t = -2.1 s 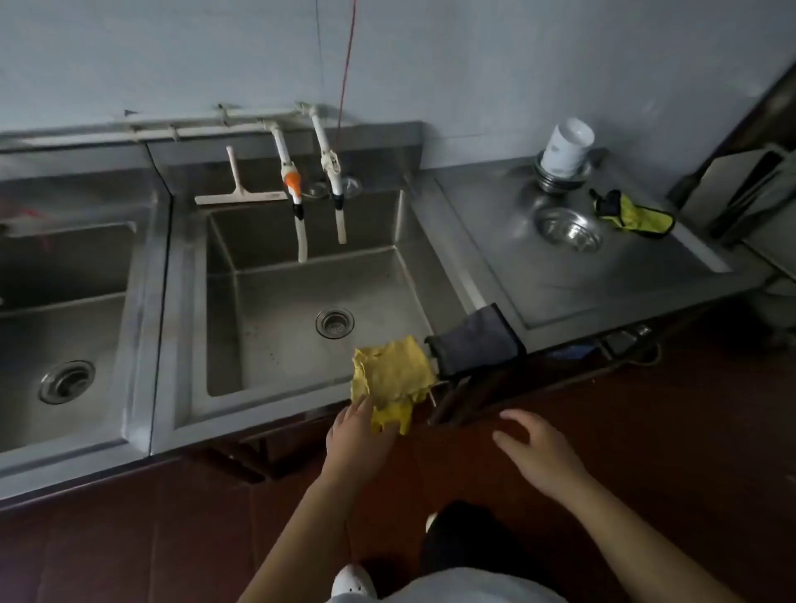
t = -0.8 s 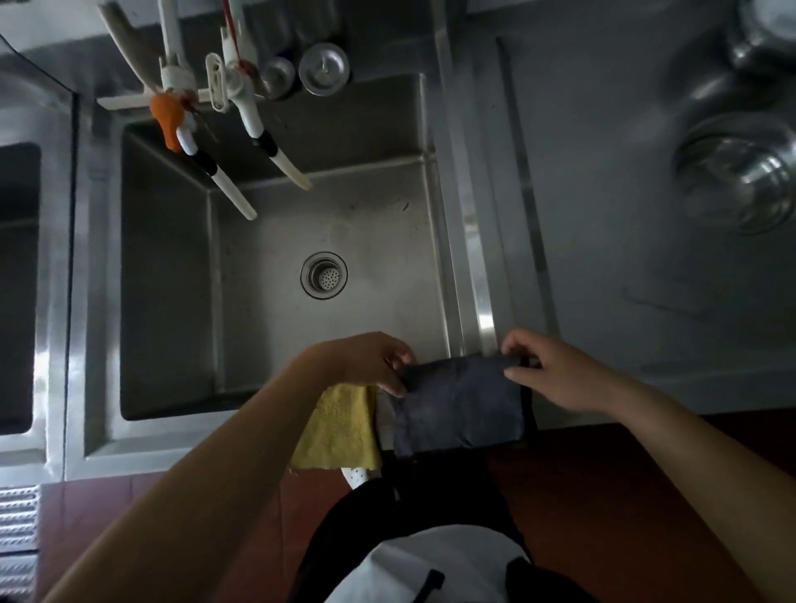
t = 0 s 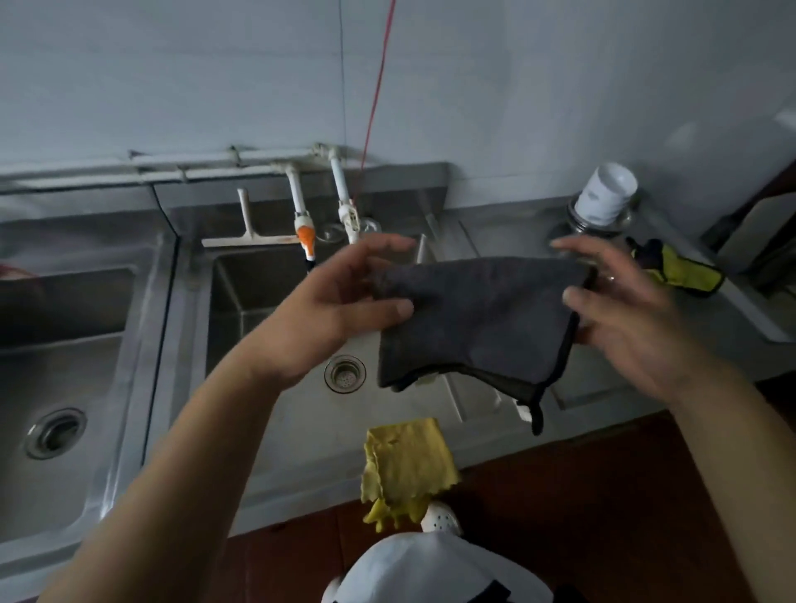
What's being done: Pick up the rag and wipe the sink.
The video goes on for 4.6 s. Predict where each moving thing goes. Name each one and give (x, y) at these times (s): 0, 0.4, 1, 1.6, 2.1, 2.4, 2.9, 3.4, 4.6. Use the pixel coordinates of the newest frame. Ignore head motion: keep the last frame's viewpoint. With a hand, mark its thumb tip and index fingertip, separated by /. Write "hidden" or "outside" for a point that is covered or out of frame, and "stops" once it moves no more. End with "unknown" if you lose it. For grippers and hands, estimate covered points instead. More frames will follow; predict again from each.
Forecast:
dark gray rag: (480, 321) (365, 459) (312, 402) (271, 348) (275, 322) (271, 357) (286, 452) (275, 425) (330, 432)
left hand: (405, 314)/(413, 272) (304, 446)/(318, 428) (220, 393)/(223, 384) (187, 389)/(170, 366) stops
right hand: (558, 303)/(543, 269) (396, 427)/(388, 420) (310, 370)/(301, 370) (253, 367)/(253, 345) (243, 335)/(251, 316) (242, 377)/(250, 356) (284, 479)/(265, 471) (275, 455)/(251, 435) (318, 460)/(310, 426)

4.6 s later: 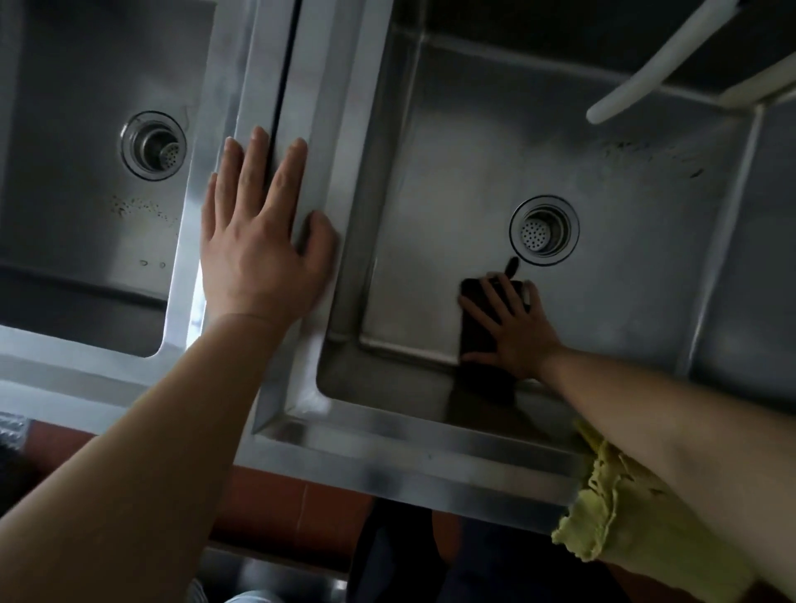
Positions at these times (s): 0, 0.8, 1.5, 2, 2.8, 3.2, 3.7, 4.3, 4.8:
dark gray rag: (490, 320) (592, 353) (636, 357) (706, 240) (618, 339) (644, 205) (635, 306) (636, 306) (662, 242)
left hand: (314, 214)/(290, 139) (547, 384)/(555, 348) (599, 394)/(623, 380) (669, 289)/(689, 269) (597, 386)/(617, 361) (662, 254)/(659, 213) (643, 364)/(648, 321) (456, 271)/(427, 245) (457, 275)/(433, 245)
right hand: (463, 352)/(464, 295) outside outside outside outside outside outside (629, 282)/(661, 307) (635, 237)/(683, 223)

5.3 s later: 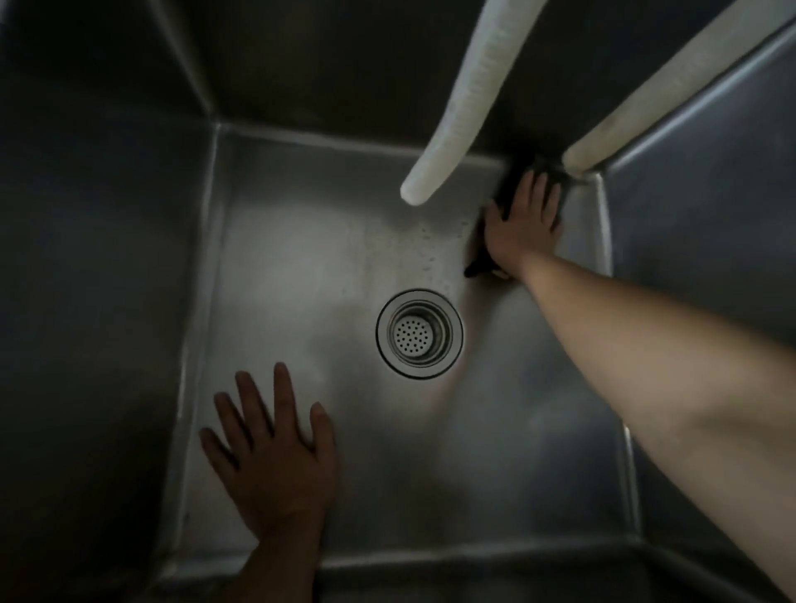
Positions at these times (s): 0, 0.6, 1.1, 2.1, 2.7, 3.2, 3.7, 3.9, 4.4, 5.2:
dark gray rag: (517, 214) (475, 229) (334, 295) (255, 187) (340, 410) (263, 369) (261, 531) (337, 548) outside outside
left hand: (317, 417)/(278, 373) (314, 410)/(271, 372) (315, 411)/(270, 371) (317, 414)/(276, 374) (195, 508)/(226, 423) outside outside outside outside outside
right hand: (491, 204)/(529, 176) (457, 237)/(475, 191) (315, 331)/(304, 282) (228, 215)/(228, 159) (317, 463)/(281, 410) (243, 408)/(224, 348) (282, 548)/(209, 563) (357, 555)/(291, 557) unknown

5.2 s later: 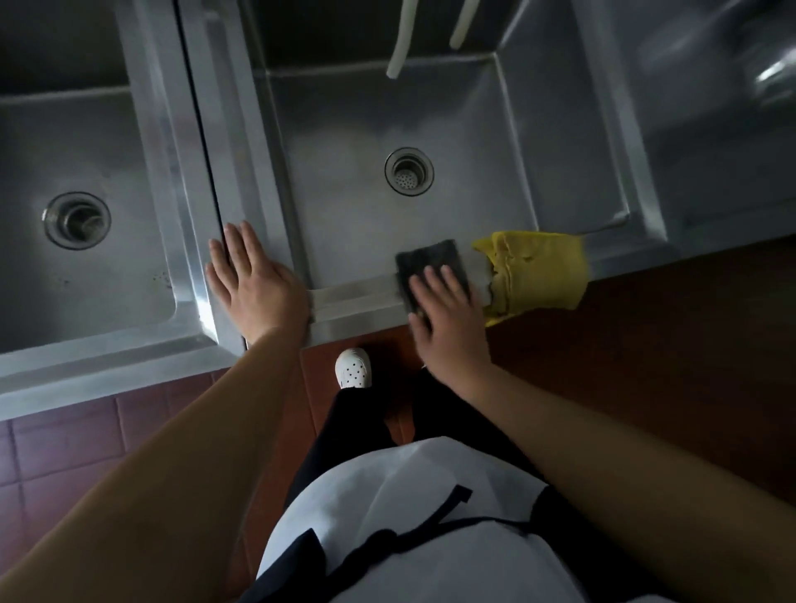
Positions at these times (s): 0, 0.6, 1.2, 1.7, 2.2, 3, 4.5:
dark gray rag: (434, 280) (455, 286) (644, 238) (601, 74) outside (544, 178) (202, 31)
left hand: (270, 267)/(236, 226) (349, 281)/(336, 238) (596, 242)/(575, 207) (575, 231)/(538, 204) (540, 223)/(501, 210) (340, 292)/(299, 265) (142, 332)/(105, 304)
right hand: (412, 311)/(416, 276) (469, 309)/(457, 273) (634, 256)/(639, 219) (590, 89)/(579, 66) (559, 22)/outside (558, 192)/(553, 159) (191, 61)/(187, 22)

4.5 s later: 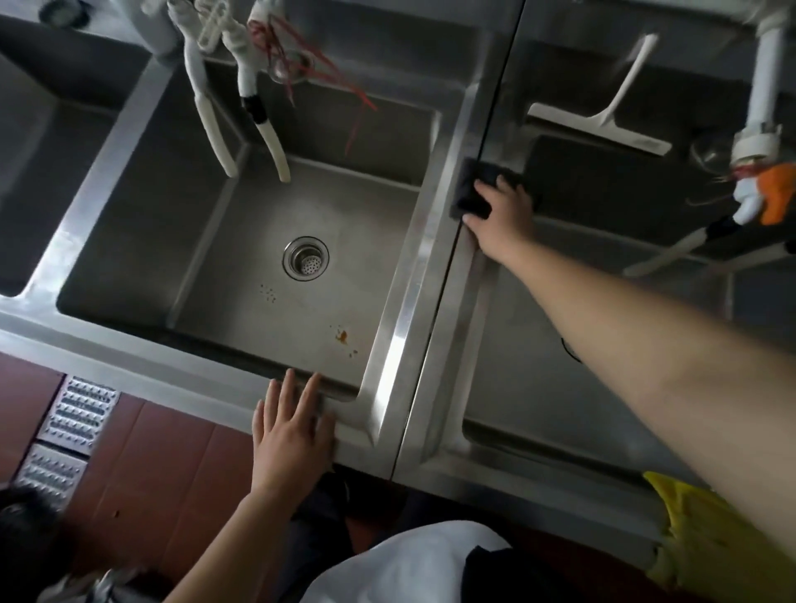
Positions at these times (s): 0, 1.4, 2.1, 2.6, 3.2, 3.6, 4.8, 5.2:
dark gray rag: (488, 195) (463, 156) (364, 378) (267, 299) (352, 264) (363, 272) (377, 202) (395, 215)
left hand: (328, 409)/(314, 370) (229, 397)/(237, 360) (318, 311)/(331, 313) (252, 267)/(276, 287) (311, 268)/(323, 279) (373, 285)/(382, 265) (394, 195)/(377, 185) (414, 221)/(417, 206)
right hand: (468, 214)/(479, 184) (424, 181)/(440, 144) (317, 390)/(329, 395) (279, 287)/(277, 281) (320, 280)/(338, 270) (401, 186)/(419, 153) (422, 191)/(446, 165) (421, 189)/(447, 165)

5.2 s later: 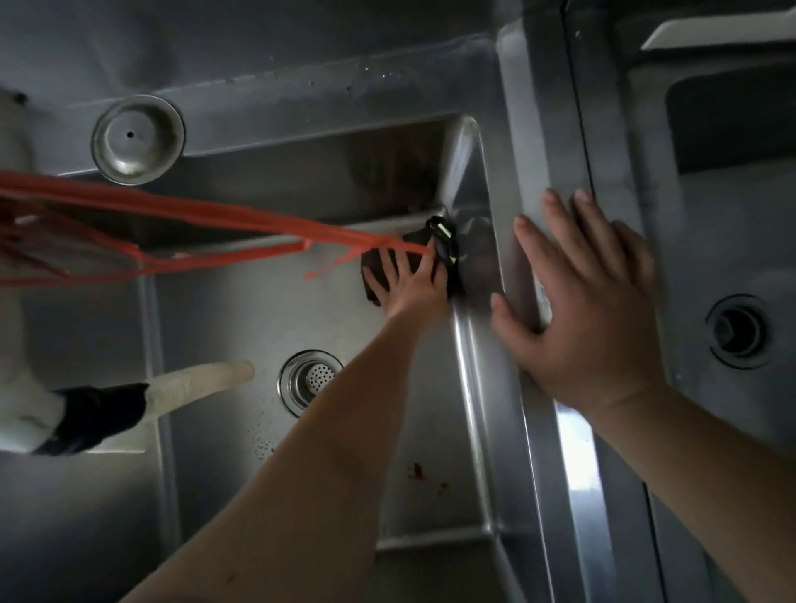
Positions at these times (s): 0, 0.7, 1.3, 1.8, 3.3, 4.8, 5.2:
dark gray rag: (405, 267) (424, 505) (212, 432) (290, 491) (294, 490) (207, 446) (226, 527)
left hand: (440, 267)/(429, 238) (422, 538)/(447, 514) (243, 433)/(225, 402) (308, 514)/(317, 474) (314, 513)/(321, 470) outside outside
right hand: (503, 287)/(529, 217) (477, 366)/(483, 312) (368, 552)/(378, 501) (392, 518)/(409, 475) (369, 486)/(369, 438) (193, 480)/(175, 446) (228, 564)/(193, 552)

